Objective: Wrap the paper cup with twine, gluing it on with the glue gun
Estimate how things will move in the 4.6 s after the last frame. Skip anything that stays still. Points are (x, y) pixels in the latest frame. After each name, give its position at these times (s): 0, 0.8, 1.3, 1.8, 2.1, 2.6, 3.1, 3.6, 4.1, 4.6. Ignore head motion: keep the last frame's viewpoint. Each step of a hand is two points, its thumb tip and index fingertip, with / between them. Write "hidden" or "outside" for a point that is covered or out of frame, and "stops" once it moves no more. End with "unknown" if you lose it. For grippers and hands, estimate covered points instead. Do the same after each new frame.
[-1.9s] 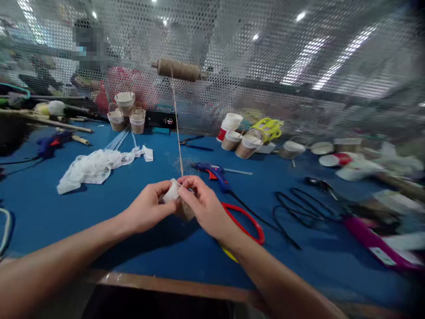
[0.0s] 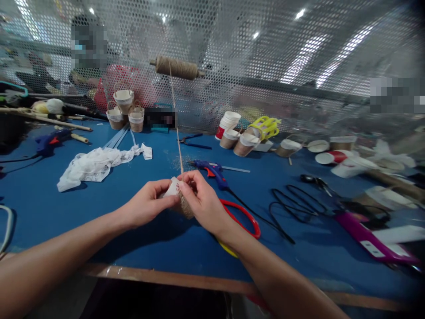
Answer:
twine-wrapped paper cup: (181, 198) (223, 289) (216, 268) (205, 250) (174, 180) (173, 171) stops
black smartphone: (160, 119) (160, 119) (160, 119) (160, 119) (160, 119) (160, 119) (164, 118) (169, 116) (175, 110) (168, 107)
strand of jute twine: (179, 146) (198, 163) (178, 143) (158, 150) (183, 136) (171, 139) stops
left hand: (182, 199)/(182, 197) outside (201, 282)/(188, 279) (181, 238)/(185, 230) (172, 174)/(172, 178) (166, 138)/(161, 142) (166, 138)/(163, 141) (163, 136)/(163, 133) (163, 131)/(160, 106) (172, 136)/(163, 129)
right hand: (181, 181)/(181, 183) (210, 146)/(200, 158) (179, 128)/(168, 125) (171, 185)/(168, 180) (186, 138)/(185, 144) (174, 116)/(176, 116) unknown

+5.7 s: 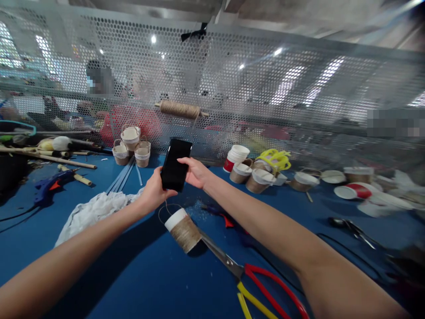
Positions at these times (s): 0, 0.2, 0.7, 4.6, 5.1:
black smartphone: (176, 165) (175, 162) (176, 164) (176, 147) (176, 146)
left hand: (176, 192)/(165, 168) (175, 188)/(166, 169) (177, 191)/(168, 166) (169, 166)/(167, 145) (173, 165)/(167, 142)
right hand: (177, 160)/(175, 157) (183, 155)/(173, 153) (186, 156)/(175, 157) unknown

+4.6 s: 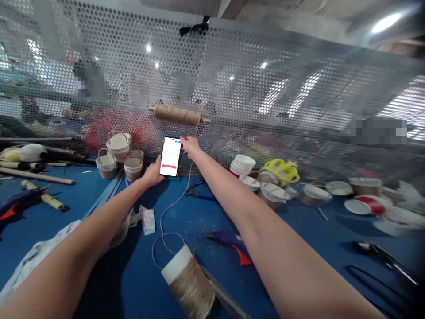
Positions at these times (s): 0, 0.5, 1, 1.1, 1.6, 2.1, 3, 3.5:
twine-wrapped paper cup: (189, 284) (189, 284) (189, 284) (189, 284) (189, 284) (183, 284) outside outside
left hand: (163, 178)/(160, 154) (168, 177)/(161, 151) (169, 178)/(161, 152) (169, 177)/(160, 153) (161, 198)/(155, 209) (168, 261)/(164, 247) outside outside

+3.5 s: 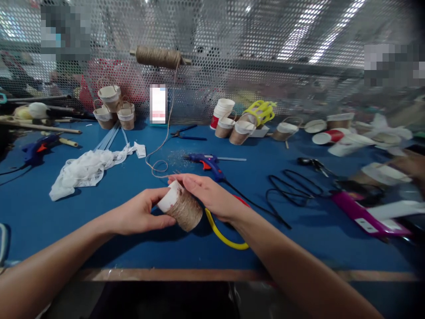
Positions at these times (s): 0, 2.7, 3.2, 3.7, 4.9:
twine-wrapped paper cup: (181, 206) (169, 183) (168, 183) (169, 184) (167, 187)
blue glue gun with red trigger: (209, 163) hidden (214, 193) (214, 191) hidden
left hand: (177, 221)/(183, 212) (169, 192)/(174, 178) (168, 192)/(174, 179) (168, 194)/(175, 182) (169, 199)/(173, 186)

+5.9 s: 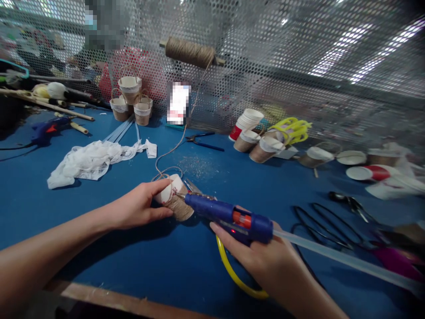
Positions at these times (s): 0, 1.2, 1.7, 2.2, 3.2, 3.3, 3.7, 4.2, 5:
blue glue gun with red trigger: (230, 218) (215, 230) (229, 215) (227, 205) (216, 224) (214, 226) (227, 210) (225, 202) (229, 169)
right hand: (232, 226)/(213, 225) (212, 228)/(213, 239) (224, 213)/(213, 220) (225, 217)/(209, 213) (207, 226)/(215, 237) (207, 228)/(215, 239) (216, 215)/(213, 218) (217, 216)/(210, 210) (226, 169)/(232, 182)

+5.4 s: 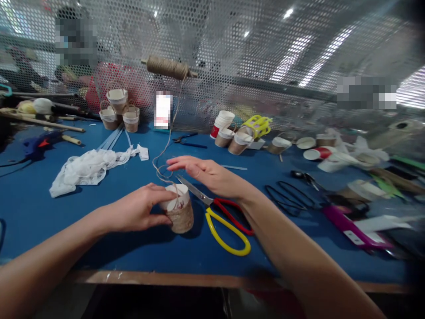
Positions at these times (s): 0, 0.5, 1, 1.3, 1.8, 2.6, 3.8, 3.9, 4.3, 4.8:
twine-wrapped paper cup: (179, 209) (174, 216) (174, 217) (174, 218) (176, 221) (182, 222) (176, 222) (177, 214) (182, 208) (180, 218)
strand of jute twine: (166, 146) (174, 155) (174, 157) (177, 156) (180, 154) (180, 155) (179, 158) (180, 157) (179, 154) (178, 152)
left hand: (173, 220)/(177, 211) (169, 225)/(179, 211) (168, 226)/(178, 212) (166, 227)/(178, 212) (161, 231)/(180, 210) (166, 228)/(177, 209) (178, 214)/(171, 218) (177, 207)/(170, 213) (178, 202)/(174, 207) (181, 215)/(173, 221)
right hand: (182, 165)/(171, 172) (183, 194)/(195, 198) (186, 195)/(193, 200) (187, 197)/(193, 204) (189, 198)/(193, 204) (188, 200)/(188, 197) (178, 206)/(176, 202) (187, 193)/(183, 186) (187, 177)/(177, 190) (187, 156)/(174, 165)

